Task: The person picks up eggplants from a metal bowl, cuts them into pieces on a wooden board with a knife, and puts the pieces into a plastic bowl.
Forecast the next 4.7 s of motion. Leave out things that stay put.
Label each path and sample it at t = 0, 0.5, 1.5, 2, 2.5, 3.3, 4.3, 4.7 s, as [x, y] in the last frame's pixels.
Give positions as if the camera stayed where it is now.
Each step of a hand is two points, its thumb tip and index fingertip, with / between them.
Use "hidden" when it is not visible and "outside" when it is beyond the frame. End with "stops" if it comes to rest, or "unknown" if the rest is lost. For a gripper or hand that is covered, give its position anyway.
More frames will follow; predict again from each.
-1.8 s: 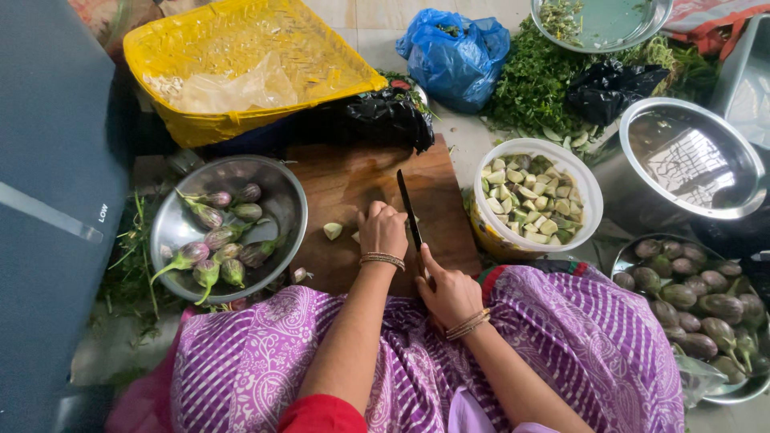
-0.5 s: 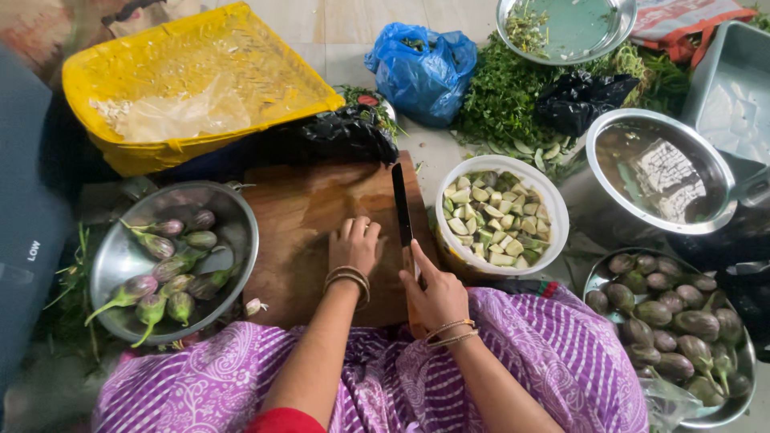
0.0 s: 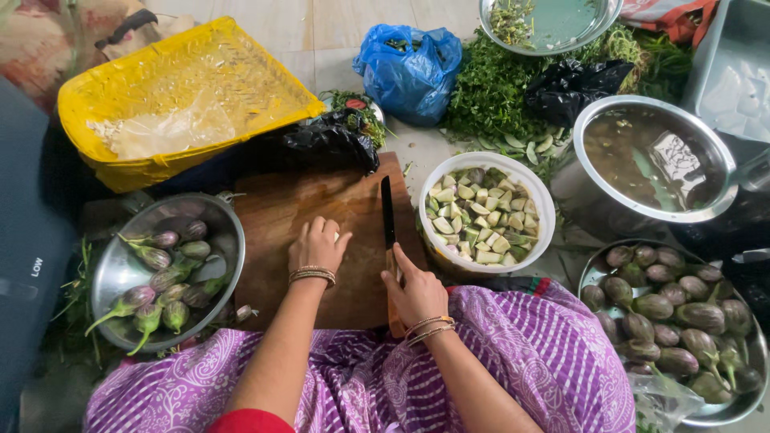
black-bladed knife with wooden handle: [390, 244] [390, 243] [385, 261] [378, 255] [356, 250] stops
handful of chopped eggplant pieces: [331, 237] [355, 197] hidden hidden hidden hidden hidden hidden
small purple striped eggplant: [136, 298] [136, 298] [136, 298] [173, 277] [180, 267] [186, 197] [297, 239] [303, 240]
pale green eggplant with long stem: [148, 319] [148, 319] hidden hidden hidden [165, 238] [306, 282] [322, 280]
left hand: [343, 233]/[332, 232] [368, 187]/[360, 191] [211, 312]/[195, 266] [205, 265]/[200, 250] [221, 265]/[204, 243] [199, 200]/[200, 206] [293, 237]/[303, 231] [290, 237]/[315, 234]
right hand: [384, 276]/[395, 243] [385, 284]/[395, 251] [386, 291]/[395, 257] [378, 290]/[388, 254] [367, 292]/[371, 258] [364, 288]/[372, 249] [633, 296]/[667, 287] [585, 257]/[592, 228]

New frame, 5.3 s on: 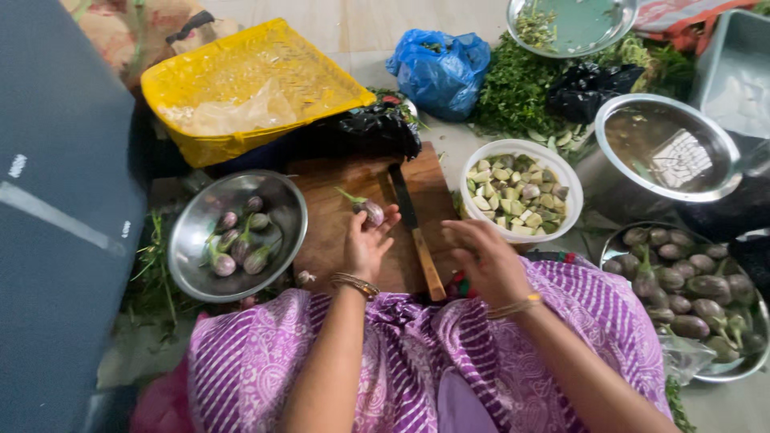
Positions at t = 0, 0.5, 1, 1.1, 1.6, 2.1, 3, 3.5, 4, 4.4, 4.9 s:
black-bladed knife with wooden handle: [414, 227] [414, 227] [421, 215] [430, 214] [608, 174] [554, 203] [570, 176] [672, 175] [424, 216] [399, 233] [387, 221]
small purple striped eggplant: [371, 213] [348, 217] [348, 215] [343, 216] [362, 215] [368, 217] [370, 216] [375, 214] [376, 223] stops
left hand: [362, 211]/[379, 205] [357, 209]/[353, 213] [358, 214]/[342, 209] [356, 215]/[344, 216] [370, 216]/[356, 215] [377, 220]/[362, 215] [380, 219]/[363, 212] [384, 220]/[363, 208] [379, 232]/[370, 210] [380, 232]/[372, 214] [382, 230]/[374, 215]
right hand: [459, 254]/[451, 227] [684, 290]/[701, 275] [427, 250]/[439, 230] [444, 249]/[450, 230] [643, 196]/[627, 175] [567, 215]/[576, 200] [587, 190]/[604, 182] [715, 184]/[718, 182] [440, 248]/[444, 218] [411, 271]/[412, 237] [398, 264]/[398, 226]

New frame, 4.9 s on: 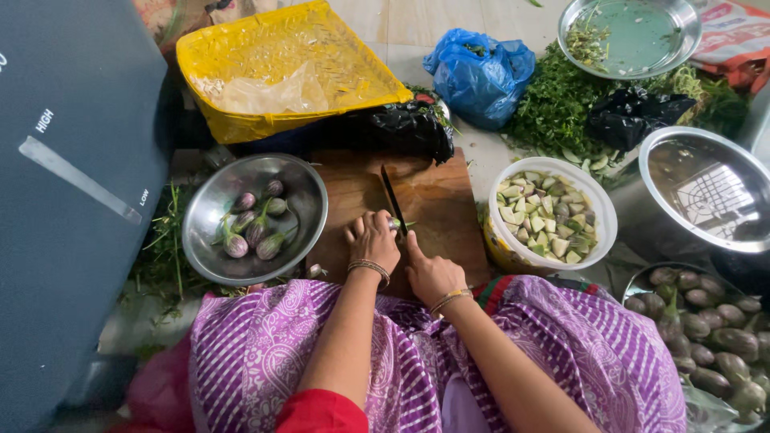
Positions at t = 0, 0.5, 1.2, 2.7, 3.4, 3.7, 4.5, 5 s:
black-bladed knife with wooden handle: [402, 226] [481, 224] [421, 242] [393, 241] [411, 251] [406, 247] [408, 254] [401, 252]
left hand: [395, 235]/[388, 219] [390, 235]/[378, 205] [398, 229]/[392, 211] [398, 220]/[384, 209] [391, 223]/[385, 209] [388, 226]/[383, 212] [390, 230]/[385, 214] [381, 231]/[378, 222]
right hand: [409, 272]/[412, 232] [467, 262]/[484, 227] [428, 287]/[434, 247] [406, 274]/[402, 238] [418, 297]/[423, 253] [414, 297]/[416, 257] [419, 303]/[424, 262] [411, 299]/[410, 258]

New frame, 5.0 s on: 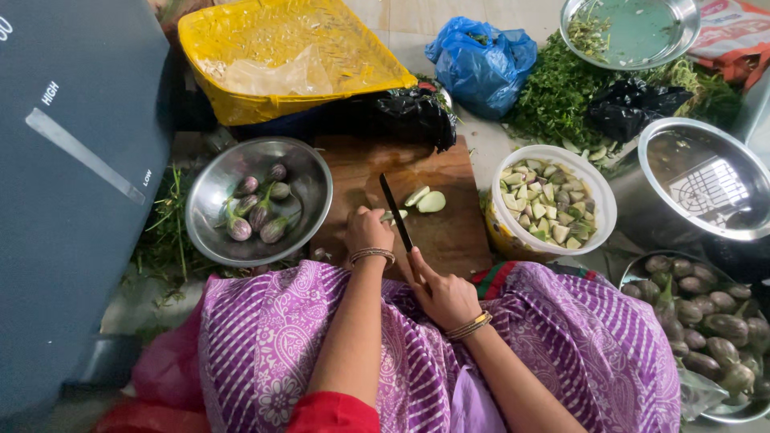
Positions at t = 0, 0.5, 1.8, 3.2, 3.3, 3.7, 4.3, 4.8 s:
black-bladed knife with wooden handle: [405, 241] [425, 210] [426, 236] [449, 225] [445, 226] [443, 227] [438, 225] [431, 228]
small purple striped eggplant: [402, 210] [404, 201] [414, 210] [423, 211] stops
left hand: [384, 221]/[382, 212] [391, 215]/[383, 190] [377, 196]/[369, 167] [437, 228]/[435, 195] [434, 226]/[430, 197] [430, 227]/[424, 199] [425, 227]/[421, 201] [422, 223]/[417, 190]
right hand: [415, 287]/[414, 246] [428, 249]/[437, 210] [435, 283]/[438, 243] [447, 269]/[462, 229] [444, 269]/[456, 232] [445, 272]/[454, 232] [435, 271]/[443, 234] [436, 283]/[440, 241]

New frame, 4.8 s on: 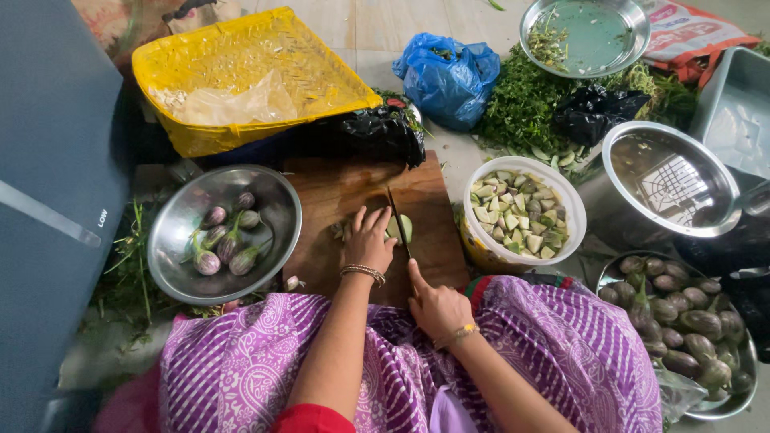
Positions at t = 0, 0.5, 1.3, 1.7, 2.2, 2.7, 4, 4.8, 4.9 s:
black-bladed knife with wooden handle: [404, 245] [409, 250] [433, 225] [432, 233] [410, 242] [430, 230] [431, 217] [445, 231] [445, 231]
small purple striped eggplant: [395, 229] [391, 235] [392, 226] [403, 228] [393, 230] [372, 228] [497, 155] hidden hidden
left hand: [395, 240]/[387, 207] [388, 243]/[384, 231] [409, 231]/[398, 209] [407, 239]/[409, 224] [396, 239]/[397, 234] [376, 223]/[352, 204] [515, 135]/[495, 145] [393, 245]/[390, 236] [398, 241]/[398, 231]
right hand: [412, 301]/[413, 258] [413, 298]/[420, 255] [436, 268]/[446, 230] [436, 277]/[442, 237] [421, 291]/[419, 253] [443, 270]/[445, 228] [441, 268]/[445, 259] [447, 266]/[452, 233] [446, 265]/[452, 234]

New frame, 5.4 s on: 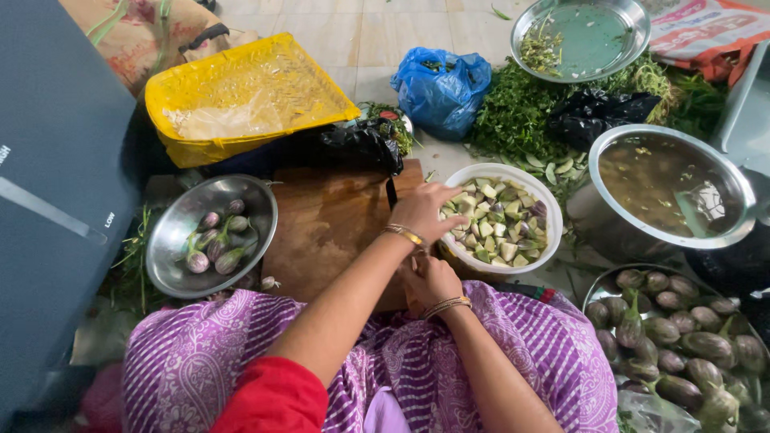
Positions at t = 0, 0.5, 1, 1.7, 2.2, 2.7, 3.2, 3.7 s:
black-bladed knife with wooden handle: [395, 207] [399, 241] [391, 241] [302, 334] [377, 257] [347, 272] [368, 259] [367, 258]
light purple eggplant with green stem: [197, 261] [197, 261] [185, 252] [219, 206] [322, 244] [318, 250] stops
left hand: [465, 222]/[458, 193] [251, 242]/[230, 222] [226, 248]/[204, 224] [242, 197]/[226, 191] [340, 250]/[335, 233] [306, 210]/[299, 201] [241, 201]/[240, 194] [140, 204]/[161, 187]
right hand: [399, 268]/[415, 268] [400, 275]/[409, 241] [396, 278]/[405, 242] [328, 367]/[316, 331] [382, 297]/[395, 263] [367, 312]/[368, 277] [380, 299]/[388, 267] [376, 296]/[384, 263]

